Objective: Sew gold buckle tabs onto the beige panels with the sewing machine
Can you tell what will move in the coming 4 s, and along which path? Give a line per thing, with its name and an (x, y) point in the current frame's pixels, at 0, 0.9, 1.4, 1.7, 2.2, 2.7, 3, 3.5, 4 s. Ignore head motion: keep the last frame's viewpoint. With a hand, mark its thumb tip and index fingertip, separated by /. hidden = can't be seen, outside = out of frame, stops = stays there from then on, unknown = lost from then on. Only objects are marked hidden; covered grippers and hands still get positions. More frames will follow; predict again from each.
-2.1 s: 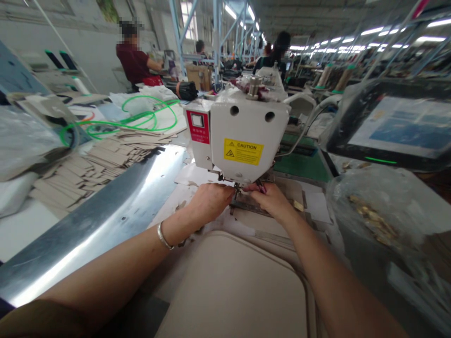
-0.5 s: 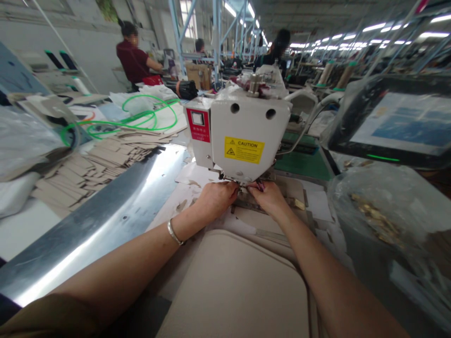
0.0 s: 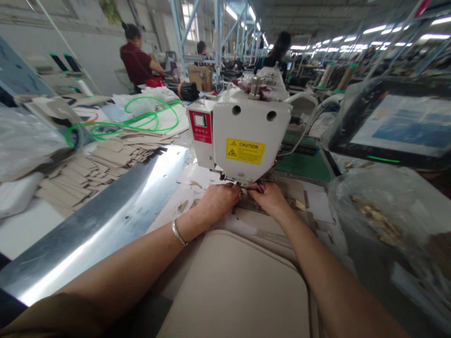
purple thread snips: (258, 188) (440, 167) (433, 158) (331, 174) (254, 185) (255, 185) (252, 184) stops
right hand: (250, 191)/(244, 190) (436, 165)/(421, 159) (420, 149)/(390, 150) unknown

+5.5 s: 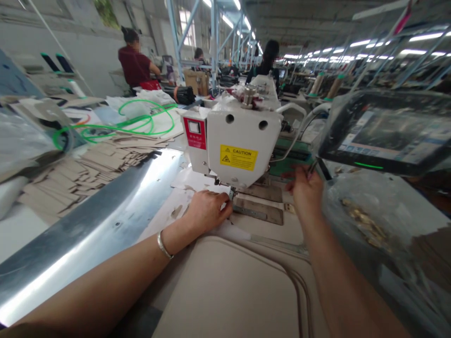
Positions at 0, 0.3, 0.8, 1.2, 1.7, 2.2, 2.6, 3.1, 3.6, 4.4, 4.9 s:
purple thread snips: (311, 171) (342, 167) (345, 173) (348, 178) (331, 166) (329, 164) (328, 160) (329, 160) (333, 160) (338, 163) (335, 164)
left hand: (228, 202)/(225, 205) (232, 204)/(225, 209) (233, 206)/(224, 212) (235, 206)/(226, 215) (232, 205)/(223, 213) (218, 201)/(206, 208) (207, 198)/(197, 204) (203, 196)/(194, 203) stops
right hand: (296, 167)/(290, 167) (321, 160)/(313, 163) (300, 172)/(290, 172) (351, 181)/(339, 171) (335, 169)/(330, 164) (330, 169)/(328, 159) (328, 167)/(329, 160) (326, 165)/(328, 157) (328, 165)/(329, 157) (332, 166)/(328, 157) (337, 169)/(329, 158)

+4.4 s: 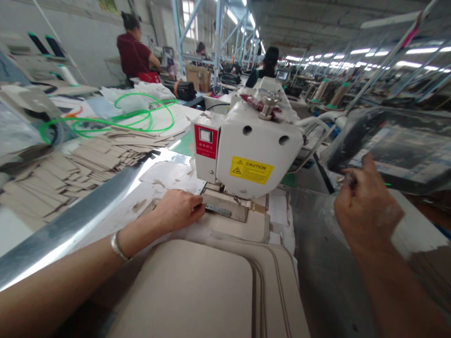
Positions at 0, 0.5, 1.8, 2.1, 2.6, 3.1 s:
left hand: (203, 204)/(192, 211) (203, 203)/(195, 209) (196, 200)/(184, 207) stops

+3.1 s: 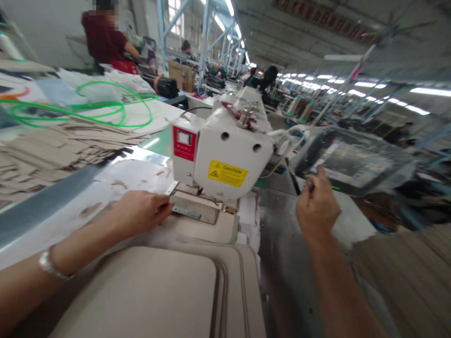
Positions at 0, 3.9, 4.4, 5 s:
purple thread snips: (309, 183) (223, 228) (226, 226) (226, 224)
left hand: (173, 204)/(160, 212) (197, 182)/(202, 181) (156, 208)/(174, 205) (168, 200)/(177, 198)
right hand: (309, 187)/(304, 176) (233, 228)/(220, 211) stops

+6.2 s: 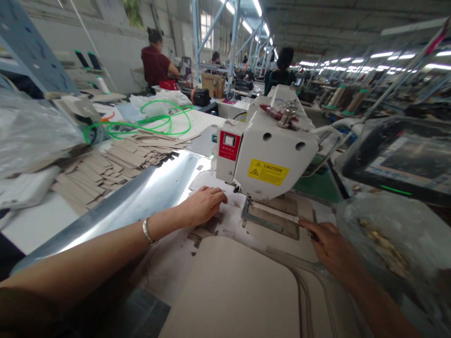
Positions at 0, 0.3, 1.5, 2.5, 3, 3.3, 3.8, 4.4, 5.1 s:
purple thread snips: (314, 236) (311, 232) hidden hidden outside (315, 274) (331, 324) (308, 315) (331, 319)
beige panel with gold buckle tab: (278, 227) (276, 225) (299, 234) outside outside outside outside outside (269, 331)
left hand: (217, 204)/(226, 205) (226, 225)/(234, 227) (262, 246)/(257, 243) outside/(325, 333) outside (261, 303)/(273, 284) (287, 287)/(286, 295) (288, 288)/(282, 291) (199, 324)/(220, 303)

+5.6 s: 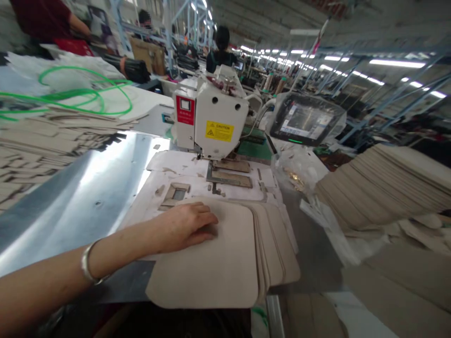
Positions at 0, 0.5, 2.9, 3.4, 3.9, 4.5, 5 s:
plain beige panel: (208, 255) (208, 255) hidden (264, 235) (274, 200) (241, 186) (238, 183)
left hand: (213, 237)/(217, 226) (219, 230)/(220, 205) (262, 54)/(251, 52) (223, 62)/(220, 43) (239, 226)/(238, 215) (235, 221)/(227, 198) (235, 216)/(226, 195)

